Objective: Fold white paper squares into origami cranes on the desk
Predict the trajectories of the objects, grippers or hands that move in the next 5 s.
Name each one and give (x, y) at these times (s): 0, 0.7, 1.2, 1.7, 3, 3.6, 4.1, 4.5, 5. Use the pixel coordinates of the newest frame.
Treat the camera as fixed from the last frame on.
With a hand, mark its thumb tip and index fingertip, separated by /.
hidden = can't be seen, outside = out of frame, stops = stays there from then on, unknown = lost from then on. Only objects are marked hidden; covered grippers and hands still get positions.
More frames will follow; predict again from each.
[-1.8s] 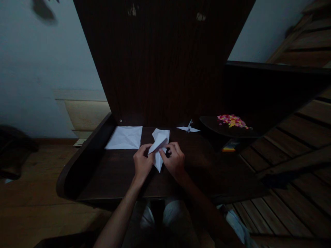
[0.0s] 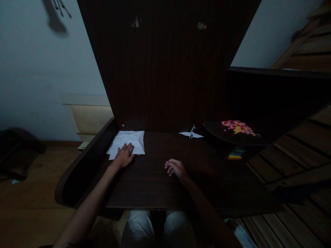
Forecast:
white origami crane paper: (191, 134) (191, 134) (191, 134) (190, 133) (171, 152) (167, 147) (164, 146) (162, 145) (161, 146)
left hand: (133, 154)/(134, 146) (135, 141)/(131, 134) (138, 145)/(133, 136) (138, 144)/(134, 136) (141, 140)/(139, 132) (166, 147)/(162, 144) (160, 143)/(160, 142) (156, 142)/(158, 142) (162, 146)/(159, 139)
right hand: (165, 162)/(166, 166) (166, 161)/(166, 166) (178, 144)/(177, 146) (188, 136)/(190, 132) (176, 149)/(174, 150) (170, 149)/(168, 150) (171, 147)/(171, 145) (172, 147)/(174, 145) (170, 149)/(169, 144)

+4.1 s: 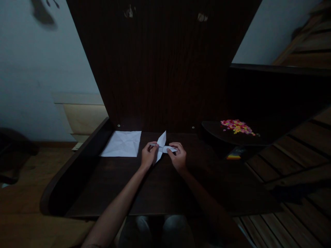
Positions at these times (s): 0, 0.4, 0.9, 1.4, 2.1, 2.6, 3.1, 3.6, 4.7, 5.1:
white origami crane paper: (162, 148) (160, 147) (159, 147) (163, 149) (164, 150) (167, 149) (169, 151) (163, 151) stops
left hand: (158, 145)/(157, 143) (154, 143)/(155, 143) (160, 147)/(157, 140) (164, 151)/(162, 144) (158, 146)/(158, 154) (158, 146)/(157, 146) (166, 155)/(164, 148) (162, 150)/(160, 149) (161, 150)/(157, 146) (163, 151)/(160, 146)

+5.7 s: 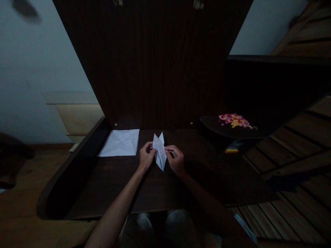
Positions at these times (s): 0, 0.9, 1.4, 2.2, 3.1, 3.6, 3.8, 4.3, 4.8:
white origami crane paper: (160, 150) (163, 150) (162, 149) (163, 148) (166, 144) (155, 142) (156, 143) (164, 144) (164, 143)
left hand: (156, 150)/(157, 145) (159, 147)/(158, 144) (162, 150)/(159, 144) (159, 153)/(158, 140) (155, 145)/(154, 147) (149, 143)/(151, 145) (150, 144)/(151, 146) (163, 148)/(160, 147) (158, 146)/(155, 145)
right hand: (166, 151)/(165, 150) (167, 148)/(166, 147) (170, 148)/(168, 148) (171, 147)/(168, 147) (178, 141)/(177, 141) (164, 156)/(165, 143) (162, 154)/(165, 145) (169, 148)/(168, 145) (168, 148)/(167, 150)

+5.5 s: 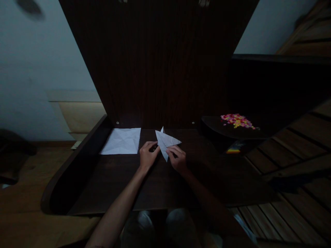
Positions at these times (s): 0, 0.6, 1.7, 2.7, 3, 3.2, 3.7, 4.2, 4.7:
white origami crane paper: (165, 143) (161, 142) (165, 146) (161, 138) (163, 135) (162, 136) (135, 131) (123, 144) (122, 141)
left hand: (160, 146)/(159, 143) (156, 145)/(153, 142) (159, 145)/(160, 148) (152, 142)/(153, 145) (150, 142)/(152, 141) (149, 141)/(150, 140) (125, 133)/(128, 138) (133, 155)/(137, 146) (128, 152)/(131, 146)
right hand: (168, 150)/(165, 152) (165, 154)/(160, 153) (169, 147)/(171, 142) (176, 144)/(174, 145) (176, 143)/(175, 144) (175, 143)/(174, 144) (171, 145)/(171, 147) (168, 147)/(168, 149) (167, 148)/(167, 150)

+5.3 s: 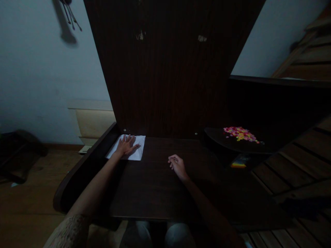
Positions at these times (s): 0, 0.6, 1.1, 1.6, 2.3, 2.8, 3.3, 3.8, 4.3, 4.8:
right hand: (169, 158)/(169, 160) (167, 159)/(167, 162) (156, 154)/(155, 156) (149, 142)/(147, 140) (150, 141)/(147, 139) (130, 143)/(129, 139) (130, 144)/(130, 140) (131, 147)/(131, 141) (132, 148)/(134, 141) (134, 149)/(135, 142)

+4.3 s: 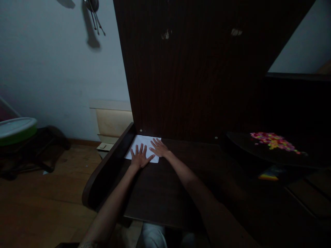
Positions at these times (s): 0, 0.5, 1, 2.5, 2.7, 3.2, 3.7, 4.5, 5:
right hand: (148, 149)/(150, 142) (150, 149)/(151, 142) (158, 150)/(158, 143) (192, 172)/(189, 163) (192, 169)/(189, 160) (193, 171)/(189, 162) (192, 174)/(189, 163) unknown

